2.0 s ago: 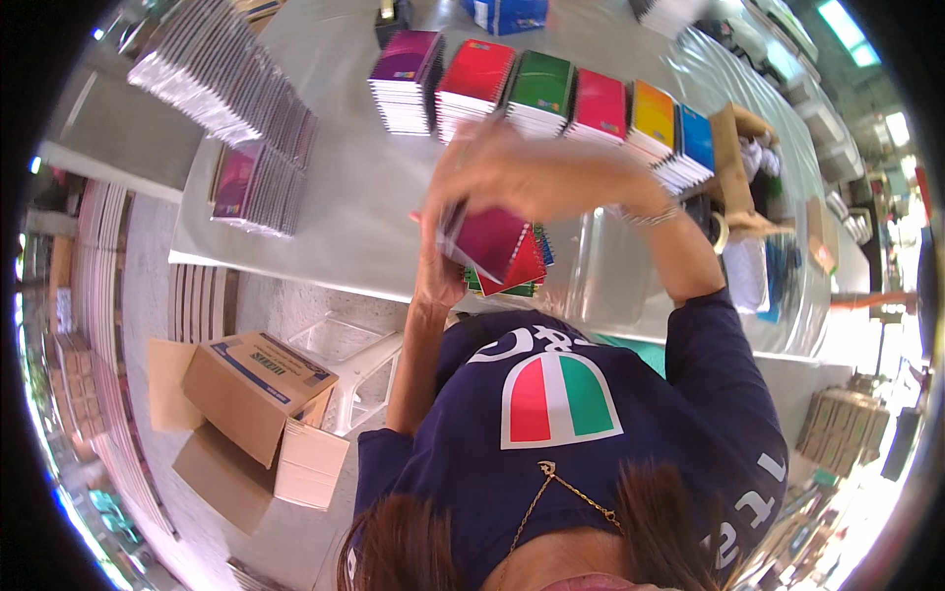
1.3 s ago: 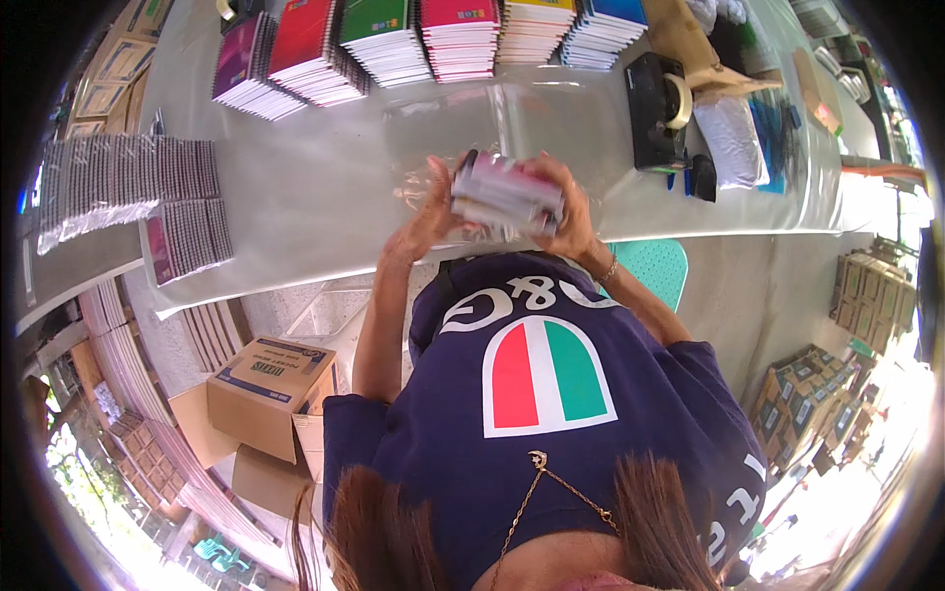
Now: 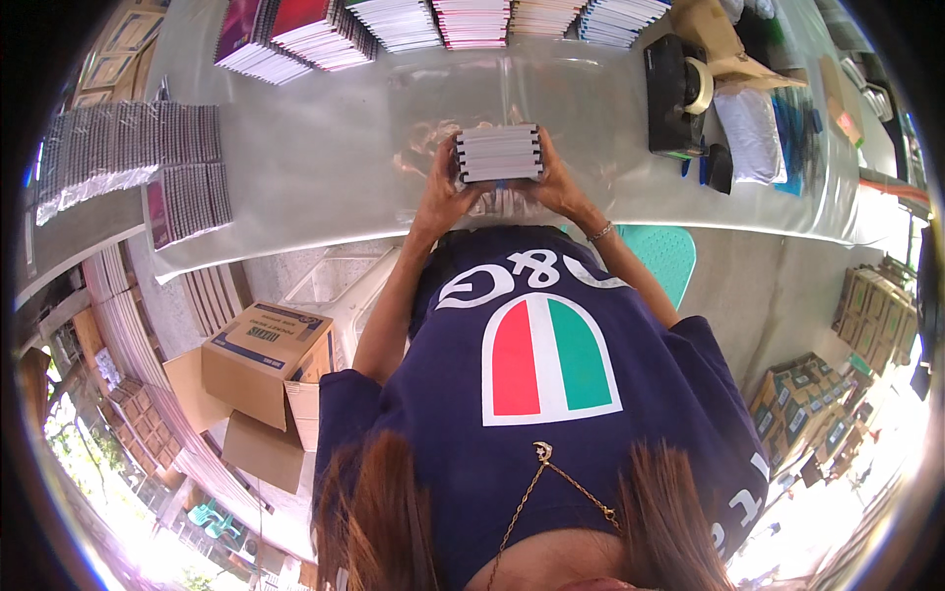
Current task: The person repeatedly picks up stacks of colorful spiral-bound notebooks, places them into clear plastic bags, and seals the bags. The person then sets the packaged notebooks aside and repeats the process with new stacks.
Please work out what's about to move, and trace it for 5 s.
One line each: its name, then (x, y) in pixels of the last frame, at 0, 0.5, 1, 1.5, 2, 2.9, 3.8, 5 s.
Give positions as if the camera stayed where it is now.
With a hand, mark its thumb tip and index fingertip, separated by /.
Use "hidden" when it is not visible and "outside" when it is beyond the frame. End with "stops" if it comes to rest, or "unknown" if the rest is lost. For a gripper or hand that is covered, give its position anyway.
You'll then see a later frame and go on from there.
stack of colorful spiral notebooks: (498, 154) (498, 129) stops
clear plastic wrapping sheet: (487, 130) (487, 130) (487, 130) (487, 130) (487, 130) (494, 150) (496, 150) (492, 140)
left hand: (498, 184)/(465, 130) (495, 138)/(484, 125) (498, 138)/(471, 119) (476, 132)/(460, 105) (433, 136)/(404, 116) (422, 162)/(392, 147) (414, 158)/(412, 147) (442, 120)/(446, 119)
right hand: (505, 185)/(518, 126) (509, 148)/(527, 123) (510, 146)/(527, 128) (531, 143)/(539, 118) (572, 151)/(594, 133) (592, 159)/(596, 158) (598, 158)/(601, 160) (570, 125)/(565, 126)

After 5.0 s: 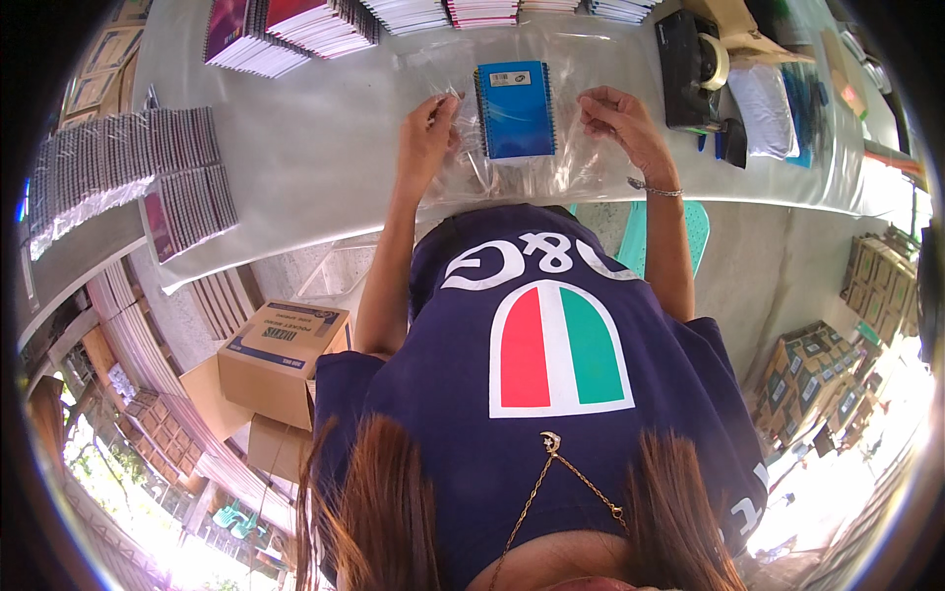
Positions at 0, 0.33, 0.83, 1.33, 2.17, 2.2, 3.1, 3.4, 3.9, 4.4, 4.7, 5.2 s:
left hand: (453, 102)/(456, 100) (461, 95)/(454, 101) (469, 91)/(462, 94) (500, 94)/(495, 96) (493, 130)/(495, 88) (495, 132)/(496, 87) (527, 146)/(524, 83) (525, 144)/(522, 81) (522, 134)/(513, 69) (507, 125)/(500, 89) stops
right hand: (585, 101)/(579, 102) (577, 99)/(578, 103) (564, 96)/(564, 103) (534, 98)/(537, 96) (527, 100)/(534, 94) (527, 100)/(534, 94) (528, 98)/(534, 99) (542, 100)/(536, 96) (524, 131)/(515, 84) (562, 99)/(561, 70) (718, 116)/(711, 120) (723, 133)/(715, 129)

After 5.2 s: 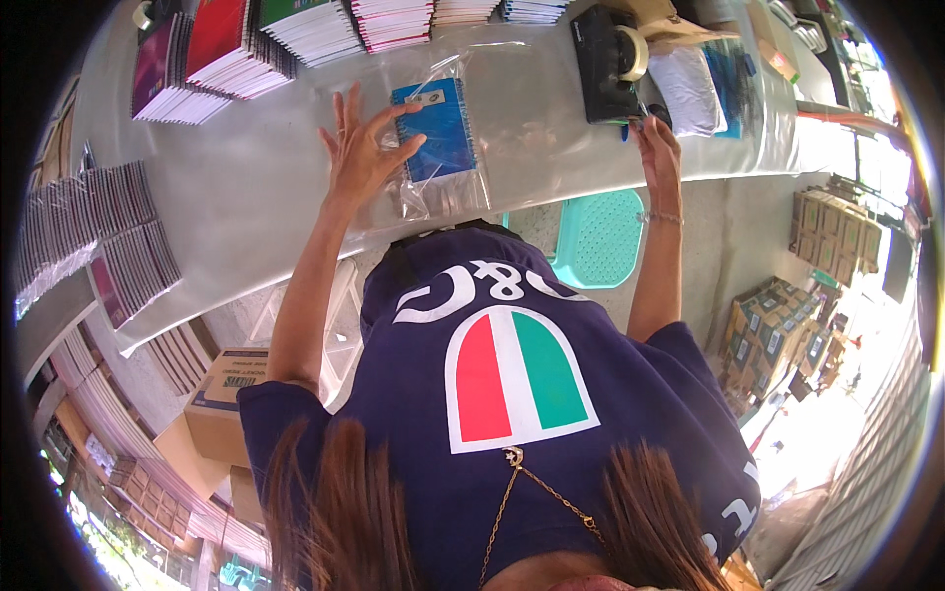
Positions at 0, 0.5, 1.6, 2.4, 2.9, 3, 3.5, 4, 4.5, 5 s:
left hand: (422, 145)/(412, 109) (427, 142)/(416, 107) (427, 122)/(390, 99) (439, 153)/(391, 93) (434, 159)/(424, 131) (428, 161)/(417, 139) (415, 186)/(363, 125) (436, 152)/(391, 118) (423, 152)/(405, 124) (420, 141)/(422, 128)
right hand: (647, 120)/(639, 116) (607, 144)/(605, 148) (441, 112)/(470, 79) (446, 150)/(457, 84) (483, 125)/(485, 108) (487, 121)/(485, 104) (523, 110)/(520, 72) (446, 164)/(467, 98) (454, 163)/(455, 110) (443, 138)/(441, 116)

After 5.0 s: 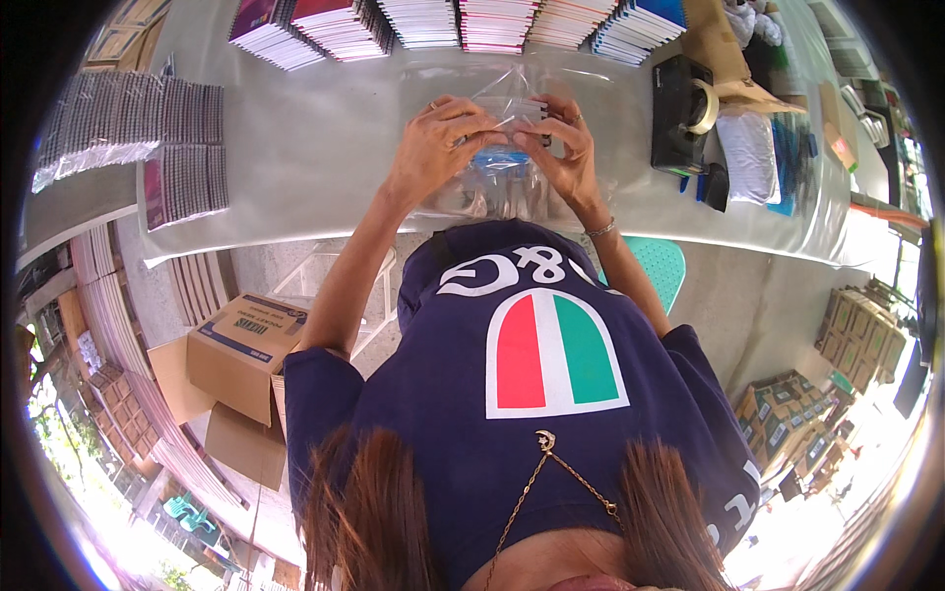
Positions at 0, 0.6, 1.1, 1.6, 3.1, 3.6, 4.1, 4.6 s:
left hand: (494, 141)/(499, 129) (502, 116)/(506, 91) (501, 115)/(504, 98) (499, 148)/(509, 134) (496, 147)/(509, 148) (506, 148)/(506, 148) (492, 164)/(536, 113) (526, 158)/(559, 92)
right hand: (516, 143)/(519, 122) (523, 116)/(512, 100) (518, 137)/(512, 111) (521, 145)/(524, 128) (543, 152)/(535, 163) (521, 139)/(519, 157) (521, 140)/(522, 162) (497, 176)/(507, 192)

